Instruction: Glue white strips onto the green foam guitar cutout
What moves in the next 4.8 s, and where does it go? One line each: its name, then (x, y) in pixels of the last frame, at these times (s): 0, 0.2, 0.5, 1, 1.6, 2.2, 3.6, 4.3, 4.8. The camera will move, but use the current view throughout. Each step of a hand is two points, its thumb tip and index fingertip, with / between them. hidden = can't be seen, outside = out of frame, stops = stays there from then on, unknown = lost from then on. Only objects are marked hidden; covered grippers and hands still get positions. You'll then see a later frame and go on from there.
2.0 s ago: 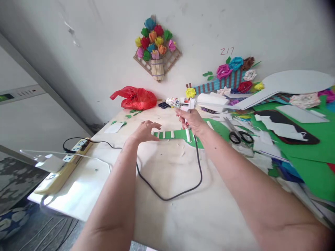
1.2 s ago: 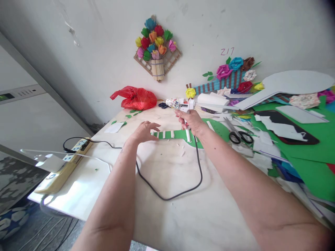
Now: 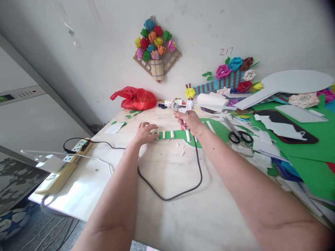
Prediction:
left hand: (159, 135)/(159, 129) (159, 135)/(158, 129) (159, 135)/(158, 129) (158, 133)/(158, 129) (158, 132)/(157, 127) (159, 136)/(157, 128) (158, 130)/(156, 127) (166, 140)/(166, 128) (166, 133)/(166, 122)

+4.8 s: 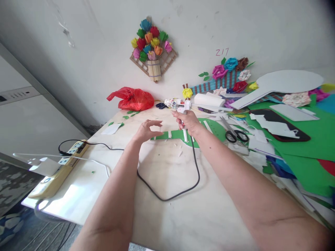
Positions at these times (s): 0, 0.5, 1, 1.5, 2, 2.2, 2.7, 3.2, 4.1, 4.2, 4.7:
white hot glue gun: (180, 107) (185, 109) (183, 109) (181, 109) (178, 109) (180, 107) (177, 106) (172, 113) stops
short white foam strip: (162, 129) (161, 116) (166, 116) (166, 118) (167, 122) (160, 118) (150, 118) stops
left hand: (163, 133)/(163, 122) (159, 116)/(162, 111) (165, 121)/(163, 109) (166, 123)/(163, 109) (168, 128)/(166, 116) (160, 123)/(157, 113) (147, 121)/(148, 114) stops
right hand: (171, 112)/(177, 117) (174, 116)/(178, 115) (170, 113)/(174, 113) (168, 114)/(173, 114) (166, 118)/(172, 116) (171, 111)/(174, 114) (176, 108)/(175, 119) (172, 116)/(175, 128) stops

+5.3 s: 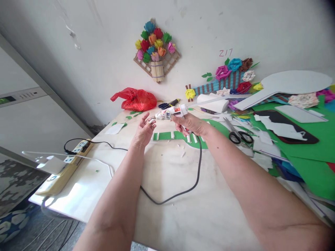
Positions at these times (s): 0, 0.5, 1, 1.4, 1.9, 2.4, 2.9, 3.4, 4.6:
white hot glue gun: (174, 113) (173, 115) (173, 115) (183, 107) (187, 101) (189, 100) (188, 100) (188, 101) (187, 104)
short white foam strip: (152, 121) (151, 122) (151, 121) (157, 127) (164, 132) stops
left hand: (149, 124)/(149, 114) (148, 123)/(148, 114) (149, 123)/(148, 114) (159, 132)/(157, 120) (164, 139)/(167, 129) (165, 140)/(167, 130) (166, 141)/(168, 131) (165, 141)/(167, 130) (165, 136)/(165, 131)
right hand: (171, 117)/(177, 127) (170, 120)/(175, 128) (170, 120)/(175, 127) (180, 107)/(182, 118) (185, 100)/(183, 112) (187, 97)/(183, 111) (186, 99)/(183, 111) (185, 99)/(182, 112) (183, 102)/(181, 113)

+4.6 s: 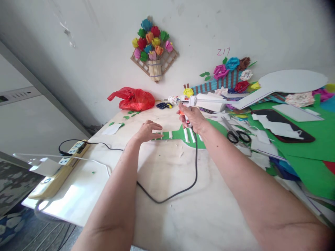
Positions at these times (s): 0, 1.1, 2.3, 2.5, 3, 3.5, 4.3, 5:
white hot glue gun: (185, 103) (184, 104) (183, 104) (183, 104) (183, 104) (185, 103) (191, 101) (189, 103)
left hand: (163, 136)/(163, 131) (164, 138)/(164, 133) (162, 132)/(160, 126) (164, 133)/(161, 127) (164, 134)/(161, 128) (154, 123)/(154, 120) (163, 130)/(162, 125) (171, 138)/(171, 127)
right hand: (180, 101)/(179, 113) (179, 103)/(178, 114) (179, 103)/(178, 114) (178, 103)/(178, 114) (178, 103)/(178, 114) (180, 102)/(179, 113) (181, 107)/(187, 110) (179, 109)/(184, 112)

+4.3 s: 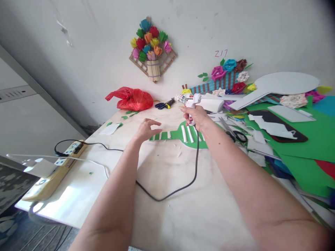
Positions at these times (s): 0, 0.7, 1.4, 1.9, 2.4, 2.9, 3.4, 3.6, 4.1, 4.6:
white hot glue gun: (189, 102) (187, 103) (181, 107) (178, 109) (178, 108) (180, 104) (174, 108) (173, 109) (170, 114) (169, 114)
short white foam strip: (169, 135) (168, 134) (167, 123) (169, 121) (167, 120) (154, 117) (149, 119) (148, 119) stops
left hand: (161, 130)/(160, 125) (169, 138)/(170, 128) (167, 129)/(162, 110) (169, 127)/(164, 108) (166, 124)/(161, 107) (152, 123)/(150, 109) (145, 123)/(145, 112) stops
right hand: (179, 107)/(185, 110) (177, 110)/(183, 112) (171, 115)/(175, 116) (166, 121)/(172, 118) (165, 118)/(173, 115) (173, 107)/(174, 114) (171, 114)/(173, 123) (171, 116)/(173, 125) (167, 121)/(172, 129) (166, 121)/(173, 128)

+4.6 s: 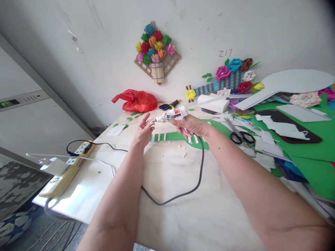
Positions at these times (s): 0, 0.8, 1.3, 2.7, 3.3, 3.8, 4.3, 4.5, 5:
white hot glue gun: (174, 115) (176, 114) (175, 114) (192, 99) stops
short white foam strip: (152, 123) (152, 122) (152, 122) (170, 132) (170, 134) stops
left hand: (150, 124)/(150, 114) (150, 125)/(150, 114) (151, 125)/(150, 114) (170, 137)/(174, 124) (171, 139)/(175, 127) (172, 139)/(175, 128) (173, 139)/(175, 127) (174, 139)/(176, 127) (166, 128)/(165, 128)
right hand: (171, 122)/(178, 128) (172, 122)/(178, 127) (173, 120)/(179, 126) (186, 101)/(186, 112) stops

